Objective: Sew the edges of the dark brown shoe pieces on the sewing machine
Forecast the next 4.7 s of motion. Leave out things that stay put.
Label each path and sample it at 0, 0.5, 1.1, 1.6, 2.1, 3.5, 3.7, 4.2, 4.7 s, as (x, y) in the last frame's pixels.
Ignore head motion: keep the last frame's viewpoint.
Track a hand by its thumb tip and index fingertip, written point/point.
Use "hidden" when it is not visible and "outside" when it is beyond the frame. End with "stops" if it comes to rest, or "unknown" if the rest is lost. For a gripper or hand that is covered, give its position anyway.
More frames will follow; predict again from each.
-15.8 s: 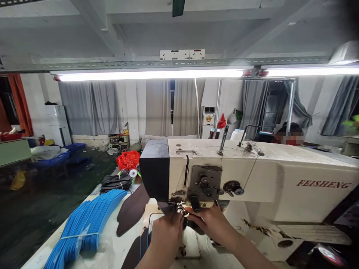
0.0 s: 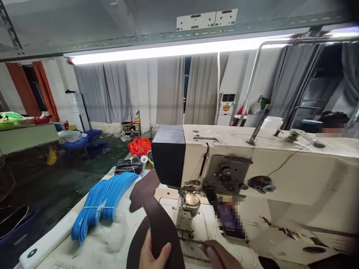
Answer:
dark brown shoe piece with blue backing: (162, 230) (163, 243) (166, 260) (168, 260) (174, 254) (165, 263) (165, 258) (170, 226) (186, 233)
small metal thread snips: hidden (176, 248) (187, 262) (200, 247) (198, 257) (190, 259) (205, 249) (223, 214) (201, 222)

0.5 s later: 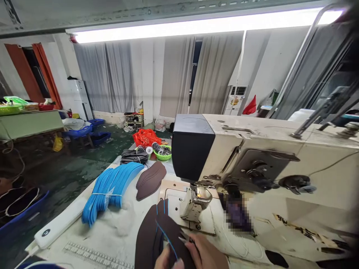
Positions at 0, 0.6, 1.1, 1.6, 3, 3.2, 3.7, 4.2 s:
dark brown shoe piece with blue backing: (177, 234) (180, 251) (182, 251) (189, 246) (179, 254) (181, 250) (190, 221) (205, 228)
small metal thread snips: (186, 238) (197, 252) (211, 239) (209, 249) (202, 249) (218, 242) (238, 210) (215, 216)
right hand: (189, 243)/(187, 238) (197, 252)/(196, 247) (205, 240)/(201, 244) (197, 247)/(193, 247) (199, 250)/(195, 237) (210, 235)/(208, 226) (224, 199)/(222, 201) (201, 205)/(198, 210)

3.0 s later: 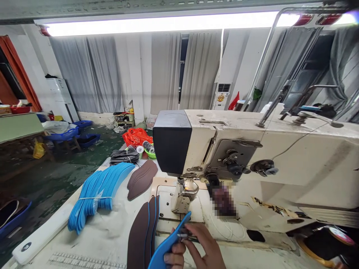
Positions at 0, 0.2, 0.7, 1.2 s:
dark brown shoe piece with blue backing: (167, 245) (167, 241) (170, 211) (183, 217)
small metal thread snips: (190, 238) (204, 229) (221, 197) (200, 205)
left hand: (184, 233)/(172, 253) (175, 227)/(175, 239) (175, 195)/(168, 185) (187, 218)/(178, 195)
right hand: (187, 239)/(183, 228) (196, 224)/(194, 215) (208, 188)/(206, 191) (187, 197)/(185, 201)

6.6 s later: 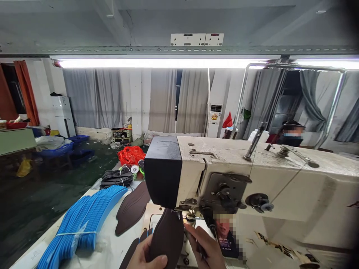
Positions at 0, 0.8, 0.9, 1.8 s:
dark brown shoe piece with blue backing: (167, 239) (169, 236) (169, 236) (168, 214)
left hand: (166, 255)/(170, 236) (171, 246)/(173, 227) (175, 245)/(174, 228) (179, 212)/(177, 208)

